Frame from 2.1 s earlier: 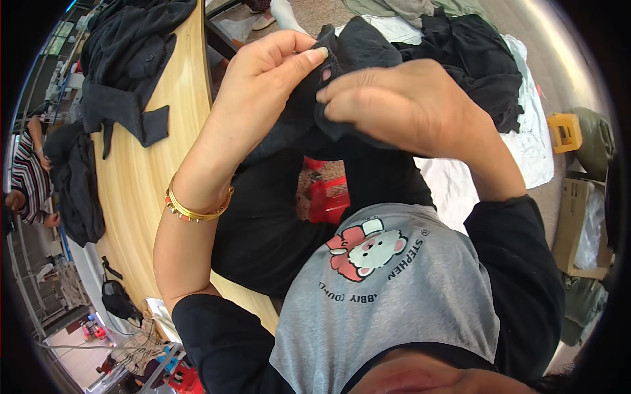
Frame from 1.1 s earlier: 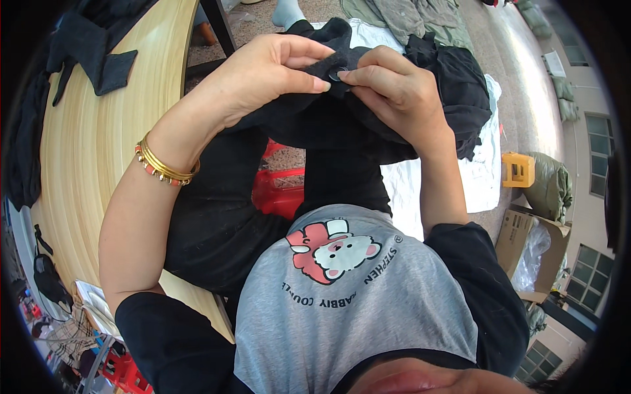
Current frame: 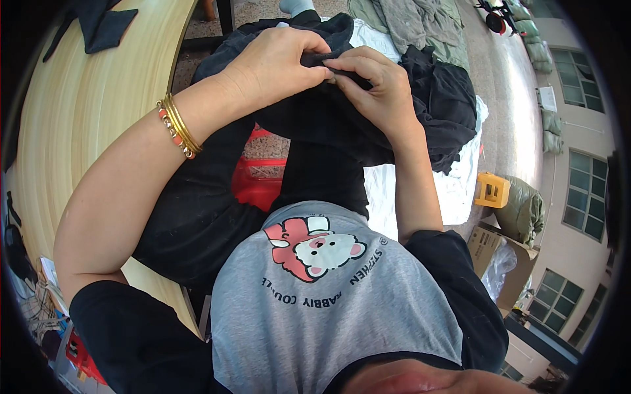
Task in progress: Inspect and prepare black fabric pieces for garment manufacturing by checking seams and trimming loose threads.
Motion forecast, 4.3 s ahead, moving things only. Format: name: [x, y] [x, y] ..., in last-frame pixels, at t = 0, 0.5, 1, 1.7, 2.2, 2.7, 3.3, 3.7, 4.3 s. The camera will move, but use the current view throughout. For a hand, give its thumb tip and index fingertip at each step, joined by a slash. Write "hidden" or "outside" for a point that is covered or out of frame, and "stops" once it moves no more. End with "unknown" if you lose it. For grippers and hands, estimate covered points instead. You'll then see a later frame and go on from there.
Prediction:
dark gray buttoned coat: [320, 110] [320, 110] [321, 107] [318, 92] [313, 92] [305, 95] [334, 113] [336, 99] [330, 106]
left hand: [326, 70]/[324, 53] [324, 61]/[327, 45] [331, 56]/[328, 41] [279, 79]/[276, 69] [262, 67]/[256, 60] [248, 56]/[232, 56] [394, 50]/[387, 66] [365, 31]/[373, 34] [361, 65]/[349, 48]
right hand: [336, 78]/[333, 64] [335, 70]/[333, 43] [342, 64]/[347, 49] [389, 96]/[381, 91] [377, 125]/[376, 118] [399, 125]/[396, 114] [392, 89]/[379, 73] [374, 63]/[376, 48] [368, 66]/[364, 50]

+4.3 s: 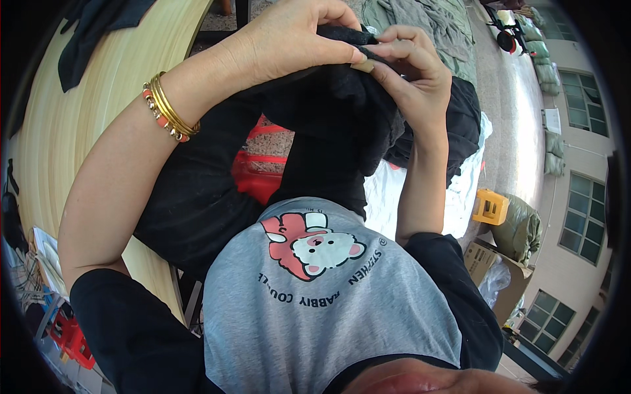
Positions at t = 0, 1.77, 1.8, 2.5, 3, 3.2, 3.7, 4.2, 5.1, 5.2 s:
dark gray buttoned coat: [335, 98] [321, 92] [320, 92] [318, 78] [321, 86] [319, 84] [316, 102] [330, 103] [334, 77] [336, 73]
left hand: [368, 61]/[358, 45] [245, 60]/[226, 59] [243, 58]/[224, 58] [341, 15]/[347, 22] [329, 52]/[324, 38] [324, 58]/[315, 36] [326, 66]/[323, 37] [311, 59]/[318, 41] [245, 39]/[240, 39] [234, 50]/[228, 52]
right hand: [374, 64]/[372, 49] [413, 110]/[410, 100] [413, 116]/[410, 103] [357, 56]/[341, 34] [344, 66]/[348, 50] [335, 61]/[343, 49] [339, 71]/[338, 38] [324, 70]/[332, 52] [379, 79]/[369, 70] [401, 71]/[394, 58]

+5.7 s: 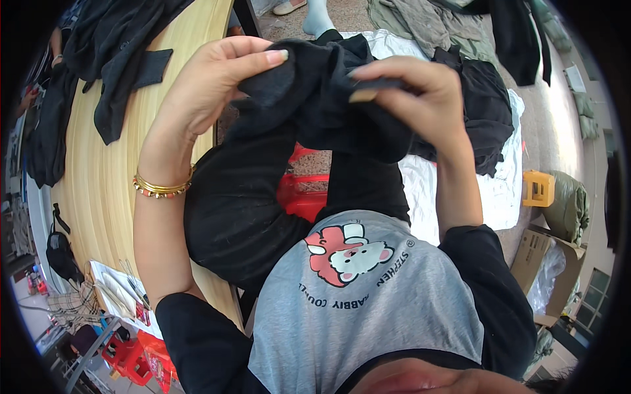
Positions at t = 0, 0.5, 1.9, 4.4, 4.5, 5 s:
dark gray buttoned coat: [320, 94] [317, 112] [339, 122] [474, 104] stops
dark gray buttoned coat: [118, 39] [118, 39] [118, 39] [253, 13] [304, 14] [331, 97]
left hand: [281, 53]/[283, 59] [305, 78]/[309, 73] [303, 91]/[299, 77] [195, 22]/[199, 6] outside [221, 40]/[221, 33]
right hand: [377, 96]/[358, 75] [342, 100]/[315, 85] [312, 94]/[314, 80] [403, 11]/[381, 1] [511, 99]/[491, 68] [536, 173]/[532, 158]

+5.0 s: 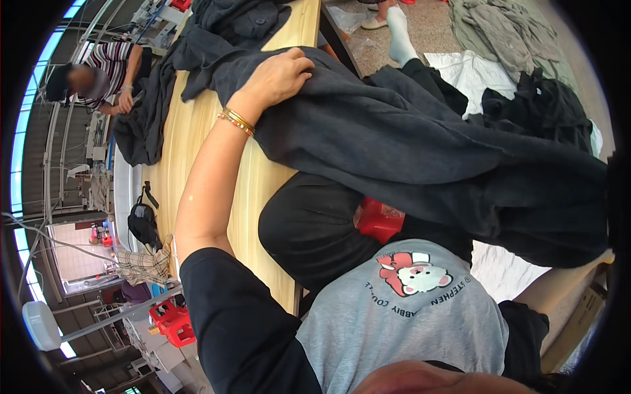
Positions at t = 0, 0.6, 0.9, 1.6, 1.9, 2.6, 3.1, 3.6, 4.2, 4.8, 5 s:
dark gray buttoned coat: [394, 148] [393, 144] [388, 140] [356, 132] [350, 129] [338, 156] [335, 173] [336, 175] [368, 181] [375, 174] [377, 178]
left hand: [308, 74]/[307, 66] [304, 52]/[292, 47] [296, 66]/[288, 62] [309, 66]/[297, 55] [311, 66]/[297, 63] [342, 78]/[343, 81] [354, 120]/[354, 119] [360, 131]/[357, 108] [390, 125]/[384, 104] [378, 111]/[381, 100] [381, 108]/[378, 99]
right hand: [601, 224]/[600, 206] [578, 167]/[575, 147] [569, 176]/[560, 143] [408, 197]/[395, 180] [402, 203]/[380, 194] [399, 131]/[382, 119] [377, 145]/[359, 138] [379, 125]/[364, 117] [409, 106]/[396, 82] [412, 96]/[414, 89] [408, 94]/[413, 91]

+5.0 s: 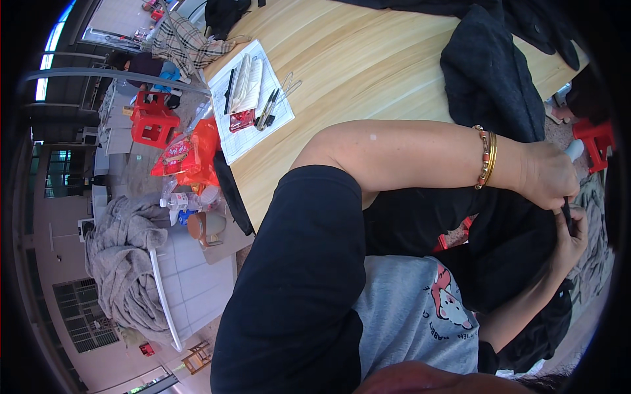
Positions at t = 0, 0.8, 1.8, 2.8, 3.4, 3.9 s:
dark gray buttoned coat: [508, 225] [528, 205] [531, 229] [517, 227] [512, 236] [512, 237]
left hand: [557, 202]/[559, 194] [539, 129]/[539, 124] [590, 203]/[588, 186] [571, 227]/[574, 199] [567, 230]/[575, 206] [564, 230]/[569, 210]
right hand: [558, 209]/[563, 213] [574, 269]/[577, 247] [587, 257]/[592, 241] [583, 229]/[588, 216] [577, 228]/[589, 211] [569, 232]/[576, 214]

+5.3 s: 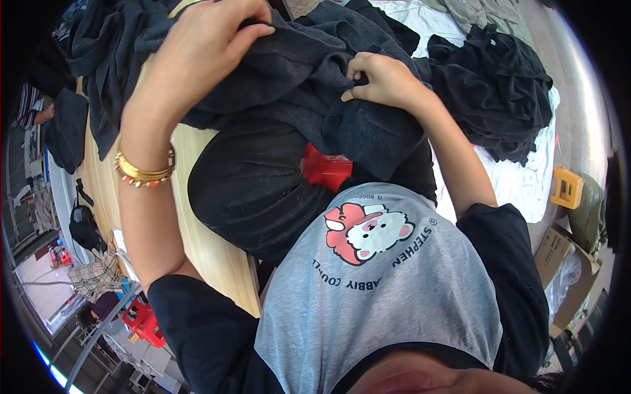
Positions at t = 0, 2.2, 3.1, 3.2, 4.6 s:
dark gray buttoned coat: [301, 79] [307, 68] [323, 75] [326, 70] [341, 78]
left hand: [285, 30]/[280, 27] [364, 328]/[325, 258] [423, 300]/[415, 285] [426, 314]/[415, 302] [292, 39]/[281, 21]
right hand: [353, 97]/[359, 79] [395, 104]/[383, 96] [457, 84]/[444, 62] [461, 80]/[444, 60] [448, 99]/[441, 86]

